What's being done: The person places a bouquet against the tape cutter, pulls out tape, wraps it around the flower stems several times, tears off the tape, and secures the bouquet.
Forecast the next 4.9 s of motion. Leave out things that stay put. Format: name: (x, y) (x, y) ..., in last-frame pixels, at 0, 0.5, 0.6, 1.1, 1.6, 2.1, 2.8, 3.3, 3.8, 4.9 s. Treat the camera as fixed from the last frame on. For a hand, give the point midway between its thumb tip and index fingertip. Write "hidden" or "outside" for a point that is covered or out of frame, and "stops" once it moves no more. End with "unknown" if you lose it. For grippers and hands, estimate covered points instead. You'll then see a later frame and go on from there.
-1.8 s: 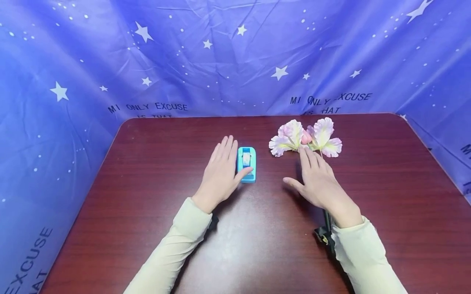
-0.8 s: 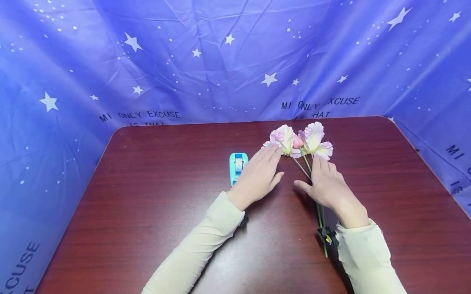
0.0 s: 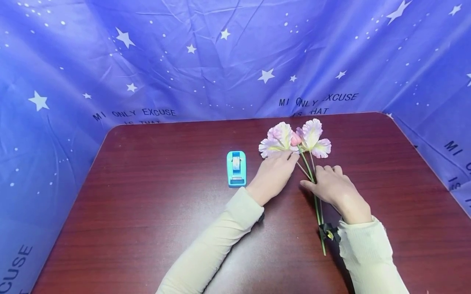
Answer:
bouquet of pink artificial flowers: (300, 151) (300, 151) (300, 150) (300, 153) (300, 154) (297, 152) (291, 146) (286, 138) (280, 130) (229, 131)
left hand: (300, 161) (310, 166) (313, 168) (316, 175) (315, 177) (315, 173) (313, 171) (309, 165) (309, 156) (266, 146)
right hand: (316, 180) (320, 185) (320, 187) (322, 192) (320, 192) (319, 190) (319, 188) (317, 182) (312, 170) (278, 168)

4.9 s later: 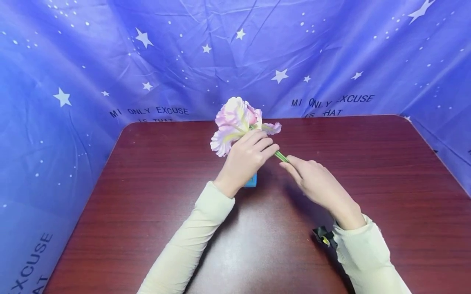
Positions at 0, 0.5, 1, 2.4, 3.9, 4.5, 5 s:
bouquet of pink artificial flowers: (241, 131) (223, 134) (198, 155) (203, 173) (203, 176) stops
left hand: (279, 146) (261, 144) (241, 161) (238, 185) (234, 188) stops
right hand: (290, 169) (285, 169) (279, 179) (274, 192) stops

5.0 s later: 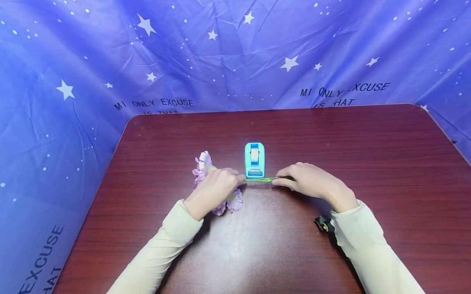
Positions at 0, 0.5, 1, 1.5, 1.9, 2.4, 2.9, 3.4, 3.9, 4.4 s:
right hand: (281, 186) (277, 175) (265, 171) (263, 169) (263, 168) (262, 166) (262, 165) (261, 165) (261, 168) (264, 174)

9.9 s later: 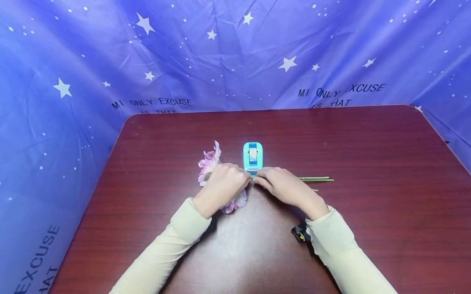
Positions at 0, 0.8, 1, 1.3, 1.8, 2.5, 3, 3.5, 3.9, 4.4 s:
left hand: (246, 180) (254, 180) (254, 181) (255, 185) (254, 187) (244, 182) (244, 181) (253, 183) stops

